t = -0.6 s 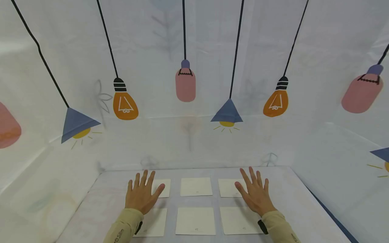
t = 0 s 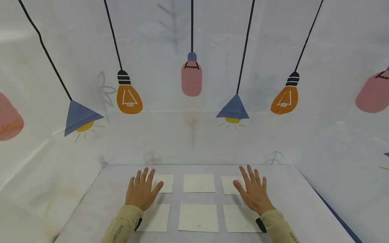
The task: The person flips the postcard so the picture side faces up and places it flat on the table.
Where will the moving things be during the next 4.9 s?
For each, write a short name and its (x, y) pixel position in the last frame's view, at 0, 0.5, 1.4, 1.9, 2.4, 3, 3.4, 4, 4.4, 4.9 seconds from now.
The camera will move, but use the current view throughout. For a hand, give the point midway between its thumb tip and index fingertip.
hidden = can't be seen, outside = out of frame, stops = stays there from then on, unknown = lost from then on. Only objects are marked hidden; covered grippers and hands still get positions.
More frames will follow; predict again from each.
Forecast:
left hand: (157, 179) (144, 178) (144, 183) (145, 185) (146, 184) (146, 183) (145, 180) (142, 174) (142, 178) (141, 180)
right hand: (240, 177) (232, 178) (207, 176) (190, 176) (176, 179) (172, 180) (171, 181) (171, 181) stops

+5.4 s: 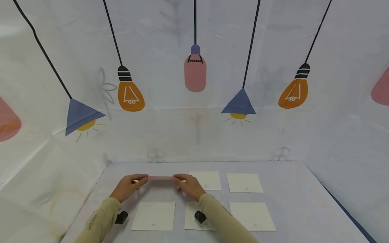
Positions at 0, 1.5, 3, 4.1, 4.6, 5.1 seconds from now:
left hand: (147, 180) (147, 189) (187, 180) (193, 182) (193, 180) (191, 174)
right hand: (172, 180) (174, 187) (212, 174) (220, 177) stops

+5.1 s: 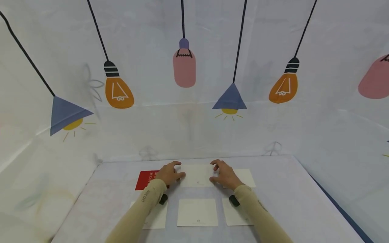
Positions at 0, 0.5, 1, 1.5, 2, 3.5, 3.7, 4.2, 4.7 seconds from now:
left hand: (184, 171) (183, 171) (184, 172) (185, 173) (185, 174) (186, 183) stops
right hand: (211, 174) (212, 171) (210, 171) (210, 173) (210, 172) (210, 180) (210, 181) (211, 185) (213, 181)

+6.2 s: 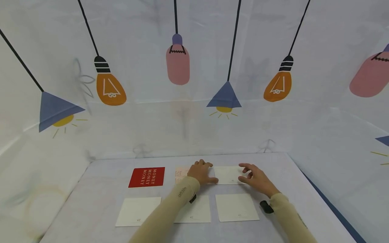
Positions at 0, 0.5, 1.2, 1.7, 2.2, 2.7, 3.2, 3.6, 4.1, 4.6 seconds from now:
left hand: (216, 176) (219, 176) (219, 177) (218, 176) (218, 170) (220, 169) (222, 171) (223, 171) (224, 175) (224, 179)
right hand: (241, 174) (244, 174) (244, 175) (244, 175) (244, 174) (248, 172) (251, 169) (249, 172) (248, 174) (247, 178)

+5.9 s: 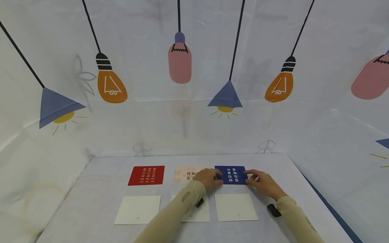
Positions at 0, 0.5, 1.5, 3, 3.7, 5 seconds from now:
red Chinese-lettered postcard with white back: (236, 207) (236, 207) (236, 207) (237, 205) (237, 205) (239, 194)
left hand: (223, 182) (223, 185) (222, 203) (222, 201) (223, 199) (227, 200)
right hand: (247, 180) (249, 182) (246, 193) (252, 204) (255, 201) (256, 199)

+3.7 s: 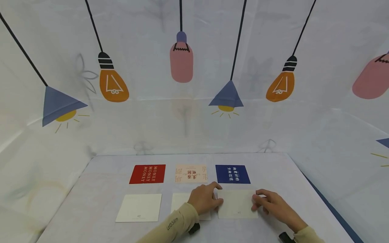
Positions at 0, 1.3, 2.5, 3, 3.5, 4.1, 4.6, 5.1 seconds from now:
red Chinese-lettered postcard with white back: (238, 204) (239, 193) (240, 201) stops
left hand: (224, 198) (228, 199) (232, 212) (232, 213) (231, 211) (203, 198) (182, 203) (177, 207)
right hand: (255, 199) (256, 198) (260, 213) (260, 214) (255, 206) (239, 190) (224, 193) (212, 198)

